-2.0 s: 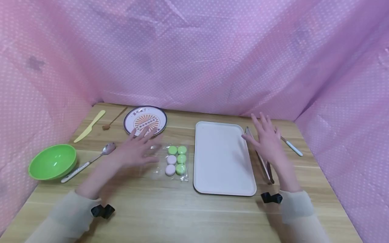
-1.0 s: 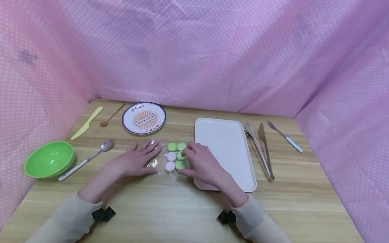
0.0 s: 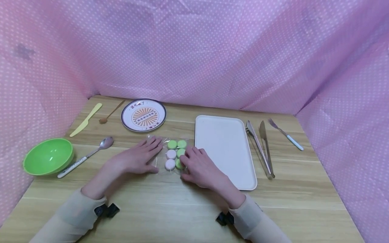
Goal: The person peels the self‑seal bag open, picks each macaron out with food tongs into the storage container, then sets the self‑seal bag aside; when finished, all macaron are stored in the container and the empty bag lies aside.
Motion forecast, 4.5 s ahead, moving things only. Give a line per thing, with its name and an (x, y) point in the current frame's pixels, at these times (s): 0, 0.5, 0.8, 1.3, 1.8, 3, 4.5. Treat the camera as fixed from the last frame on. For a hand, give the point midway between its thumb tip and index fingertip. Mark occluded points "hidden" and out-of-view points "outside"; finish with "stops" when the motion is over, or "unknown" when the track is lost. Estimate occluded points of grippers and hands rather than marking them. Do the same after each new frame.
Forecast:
right hand: (181, 172) (182, 173) (184, 171) (184, 170) (184, 167) (186, 164) (185, 159)

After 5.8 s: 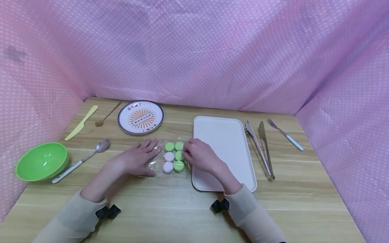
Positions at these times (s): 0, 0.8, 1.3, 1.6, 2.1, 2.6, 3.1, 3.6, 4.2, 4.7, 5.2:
right hand: (182, 156) (188, 155) (189, 155) (189, 155) (190, 155) (193, 156) (200, 154) (242, 140) (261, 138) stops

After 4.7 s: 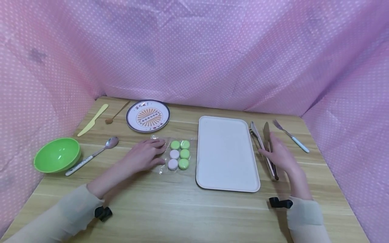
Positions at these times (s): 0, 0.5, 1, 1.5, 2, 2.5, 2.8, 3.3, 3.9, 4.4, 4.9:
metal food tongs: (265, 151) (265, 151) (265, 151) (265, 151) (267, 151) (272, 142) (258, 136) (236, 140) (227, 140) (228, 143) (221, 151)
left hand: (164, 156) (164, 157) (163, 158) (161, 156) (163, 153) (161, 151) (160, 149) (159, 142) (158, 145) (154, 142) (152, 144)
right hand: (266, 140) (266, 141) (266, 141) (266, 141) (267, 141) (269, 135) (255, 133) (227, 138) (216, 140) (220, 144) (214, 153)

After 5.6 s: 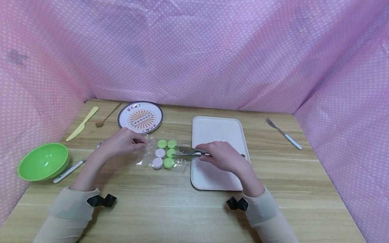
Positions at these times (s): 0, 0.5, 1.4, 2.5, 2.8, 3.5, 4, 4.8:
metal food tongs: (204, 153) (199, 153) (200, 152) (222, 142) (233, 138) stops
green macaron: (171, 153) (171, 152) (173, 153) (193, 139) (205, 132) stops
right hand: (196, 157) (192, 157) (195, 158) (215, 143) (227, 138) stops

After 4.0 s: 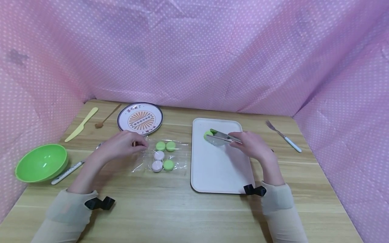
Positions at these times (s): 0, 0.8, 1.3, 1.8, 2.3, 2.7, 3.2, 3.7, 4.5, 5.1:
metal food tongs: (235, 140) (235, 141) (234, 140) (214, 151) (202, 150) (198, 148) (197, 148) (199, 151) (203, 150) (240, 143)
green macaron: (171, 146) (171, 146) (171, 146) (171, 146) (171, 146) (171, 146) (171, 145) (172, 149) (176, 148) (213, 134)
right hand: (228, 140) (228, 140) (227, 141) (208, 154) (199, 156) (193, 153) (192, 153) (195, 156) (198, 155) (235, 147)

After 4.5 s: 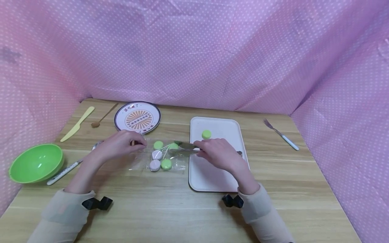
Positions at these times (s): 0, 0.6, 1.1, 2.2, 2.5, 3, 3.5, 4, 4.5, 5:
metal food tongs: (201, 149) (238, 142) (249, 141) (247, 142) (247, 142) (248, 141) (217, 149) (206, 148) (204, 151) (197, 159)
green macaron: (173, 147) (211, 133) (222, 133) stops
right hand: (196, 154) (232, 146) (244, 142) (243, 147) (243, 146) (242, 143) (211, 150) (202, 153) (200, 157) (191, 165)

